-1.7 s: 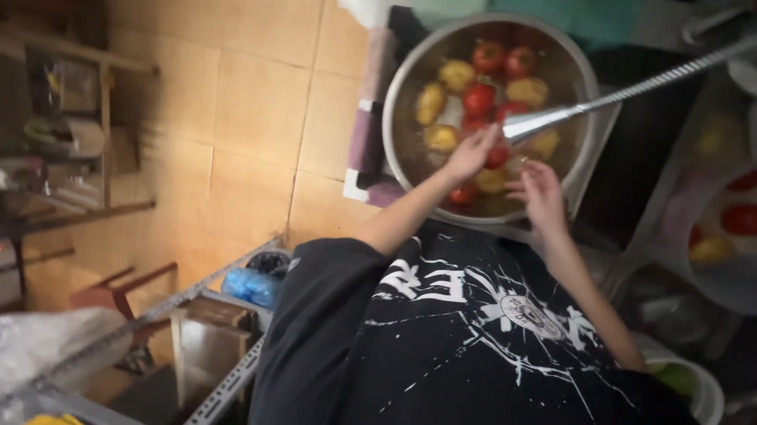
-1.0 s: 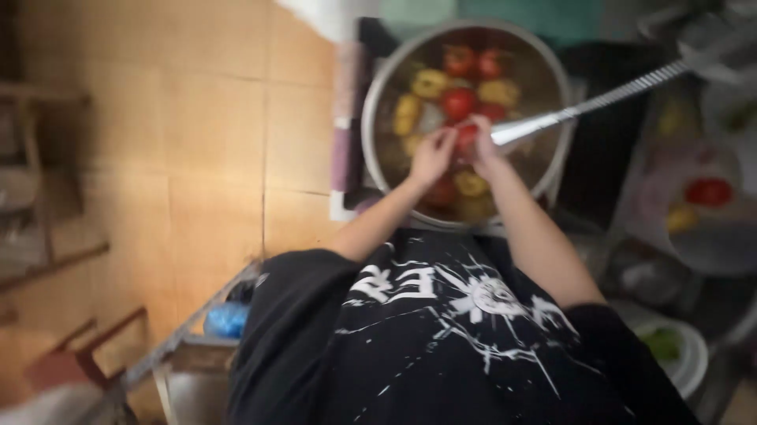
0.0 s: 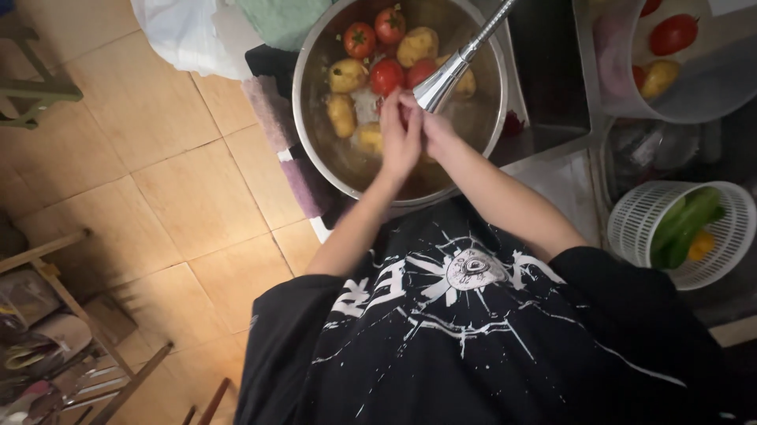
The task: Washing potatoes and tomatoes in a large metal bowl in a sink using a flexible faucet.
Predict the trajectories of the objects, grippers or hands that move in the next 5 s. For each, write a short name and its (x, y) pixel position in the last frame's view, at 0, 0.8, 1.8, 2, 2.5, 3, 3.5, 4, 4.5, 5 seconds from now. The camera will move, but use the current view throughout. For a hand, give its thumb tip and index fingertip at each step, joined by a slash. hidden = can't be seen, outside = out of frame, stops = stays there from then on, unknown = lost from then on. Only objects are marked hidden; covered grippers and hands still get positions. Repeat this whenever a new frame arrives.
red tomato: (406, 116) (423, 113) (521, 115) (665, 71) (632, 16) stops
large yellow potato: (371, 138) (371, 138) hidden hidden (383, 131) (379, 109) (386, 120) (409, 126) (416, 130) (411, 125)
left hand: (414, 106)/(398, 91) (407, 99)/(403, 86) (399, 127)/(371, 103) (409, 147)/(381, 111) (376, 112)/(375, 102) (369, 88)/(359, 79) (353, 81)/(378, 92) (390, 79)/(394, 85) (408, 76)/(404, 91) (399, 88)/(395, 93)
right hand: (406, 98)/(403, 96) (425, 88)/(418, 90) (500, 112)/(507, 102) (612, 73)/(649, 60) (587, 58)/(602, 49) (382, 85)/(369, 94) (385, 114)/(385, 99) (407, 100)/(399, 103) (421, 104)/(402, 114) (422, 100)/(404, 104)

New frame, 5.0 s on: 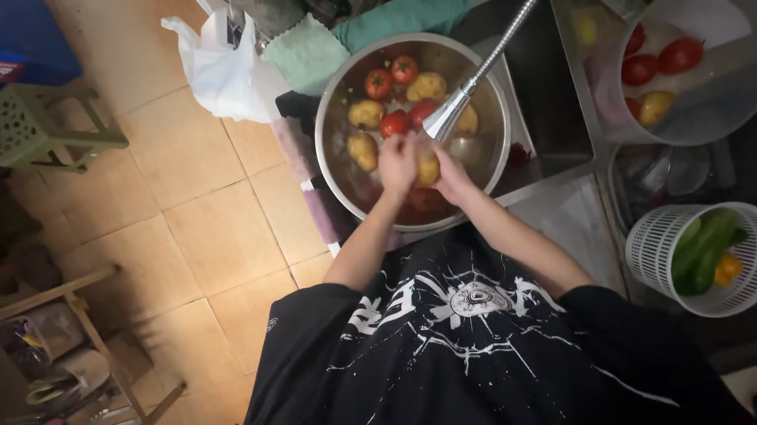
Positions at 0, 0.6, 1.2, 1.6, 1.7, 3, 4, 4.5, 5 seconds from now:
large yellow potato: (426, 166) (415, 158) (412, 132) (430, 154) (426, 155) (417, 152) stops
left hand: (414, 134)/(410, 137) (399, 125)/(415, 133) (419, 127)/(412, 117) (436, 149)/(426, 129) (429, 148)/(419, 130) (410, 141)/(411, 131) (406, 135)/(410, 124) stops
right hand: (435, 142)/(419, 145) (424, 148)/(417, 147) (428, 134)/(421, 132) (439, 133)/(421, 137) (435, 135)/(419, 139) (422, 143)/(424, 132) (417, 153)/(422, 133) (425, 152)/(425, 142) (439, 157)/(432, 134)

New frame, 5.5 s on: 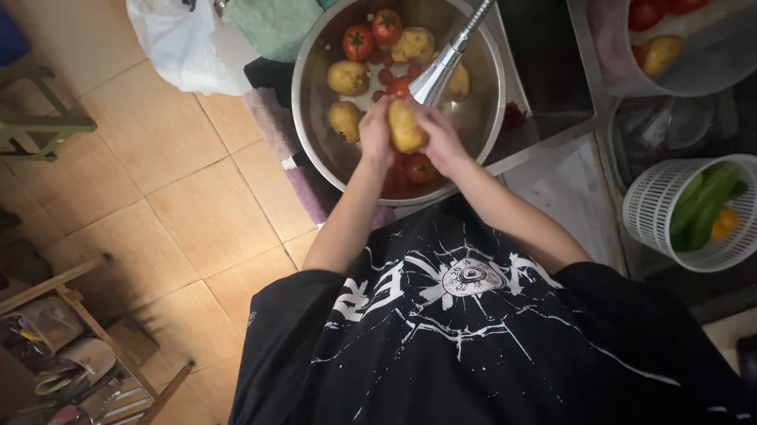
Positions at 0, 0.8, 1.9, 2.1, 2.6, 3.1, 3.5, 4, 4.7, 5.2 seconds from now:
large yellow potato: (406, 125) (409, 124) (410, 127) (408, 126) (414, 135) (415, 130) (471, 128) (438, 128) (389, 139) (556, 91)
left hand: (389, 101)/(396, 96) (398, 103)/(394, 93) (392, 99)/(401, 98) (388, 98)/(398, 97) (392, 106)/(400, 101) (392, 102)/(399, 97) (381, 101)/(394, 109) (389, 119)/(393, 112) (395, 138)/(371, 135) (446, 134)/(437, 123)
right hand: (424, 111)/(414, 106) (423, 113)/(414, 105) (410, 128)/(407, 110) (410, 124)/(406, 113) (407, 131)/(408, 112) (419, 123)/(418, 110) (488, 115)/(465, 122) (440, 135)/(461, 97) (425, 127)/(419, 114) (568, 98)/(581, 76)

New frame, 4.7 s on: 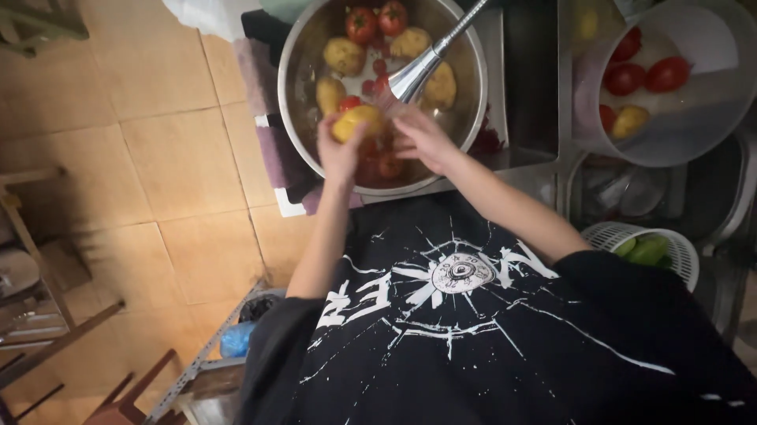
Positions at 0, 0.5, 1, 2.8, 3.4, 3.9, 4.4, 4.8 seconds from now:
large yellow potato: (357, 124) (526, 119) (625, 106) (654, 57) stops
oval red tomato: (359, 59) (359, 59) (359, 59) (359, 59) (359, 59) (359, 59) (384, 84) (394, 94)
left hand: (363, 124)/(341, 115) (414, 134)/(409, 121) (392, 143)/(381, 147) (276, 143)/(264, 97) (296, 273)/(289, 231) (458, 241)/(467, 215) (402, 113)/(382, 73) (422, 123)/(402, 88)
right hand: (396, 121)/(396, 109) (533, 128)/(549, 111) (624, 117)/(655, 108) (552, 85)/(548, 45) (590, 98)/(589, 66) (648, 29)/outside (448, 129)/(455, 112) (414, 142)/(425, 125)

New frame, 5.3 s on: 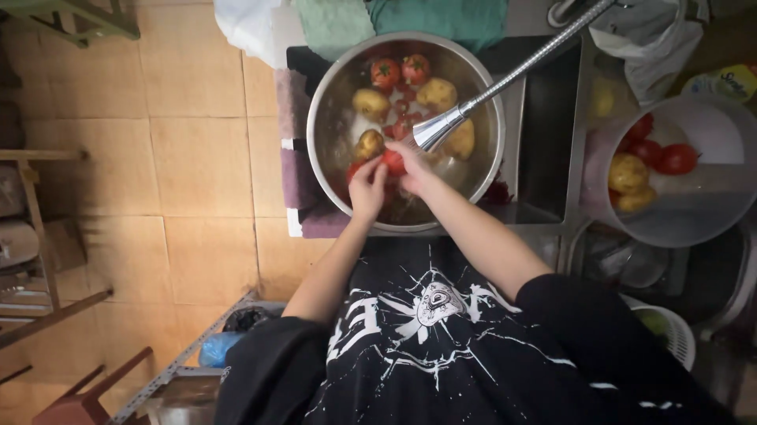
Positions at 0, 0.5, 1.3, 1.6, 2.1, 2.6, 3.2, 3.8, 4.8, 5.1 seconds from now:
smooth red tomato: (356, 175) (356, 175) (369, 160) (384, 147) (362, 150) (409, 152) (387, 138) (442, 192) (598, 186) (598, 186)
oval red tomato: (394, 162) (413, 152) (405, 172) (410, 171) (401, 149) (435, 180) (415, 162) hidden (616, 215) (616, 215)
left hand: (387, 165)/(380, 154) (400, 136)/(409, 138) (387, 174)/(380, 153) (381, 122)/(395, 130) (353, 123)/(374, 138) (426, 140)/(424, 132) (404, 131)/(396, 118) (445, 179)/(452, 153) (375, 191)/(357, 148) (401, 172)/(392, 160)
right hand: (391, 143)/(388, 144) (418, 153)/(415, 144) (419, 159)/(415, 151) (434, 161)/(427, 151) (430, 141)/(409, 136) (462, 161)/(447, 158) (439, 146)/(430, 141) (459, 183)/(444, 170) (604, 190)/(621, 184) (560, 205)/(564, 201)

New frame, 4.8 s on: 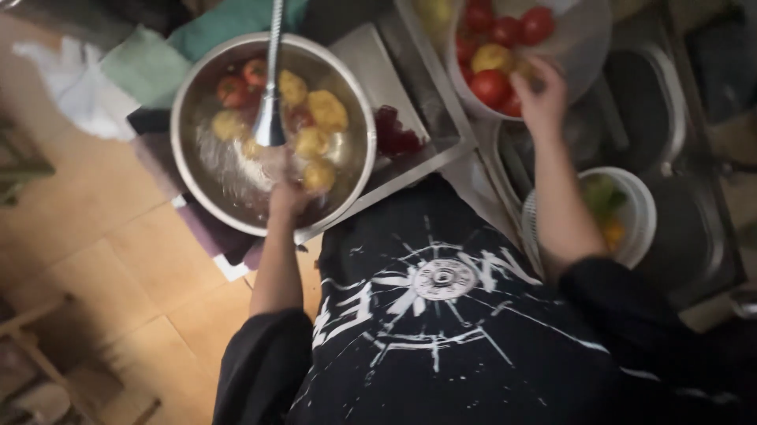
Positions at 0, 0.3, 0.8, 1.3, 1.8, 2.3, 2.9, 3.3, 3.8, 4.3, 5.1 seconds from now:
round yellow potato: (318, 177) (318, 177) (316, 159) (272, 152) (270, 175) (285, 156) (281, 160) (292, 154) (277, 152) (265, 147) (284, 156)
left hand: (323, 189)/(287, 160) (333, 160)/(322, 154) (347, 164)/(323, 145) (316, 152)/(289, 128) (262, 107)/(290, 102) (294, 131)/(297, 125) (314, 152)/(311, 130) (321, 166)/(321, 130) (283, 126)/(300, 121) (281, 119)/(299, 121) (290, 143)/(315, 139)
right hand: (512, 79)/(524, 66) (477, 114)/(479, 108) (368, 143)/(366, 139) (320, 121)/(311, 123) (295, 136)/(294, 135) (314, 129)/(311, 134) (321, 132)/(313, 133) (333, 123)/(322, 126) (308, 132)/(307, 128) (288, 142)/(295, 129) (289, 146)/(291, 127)

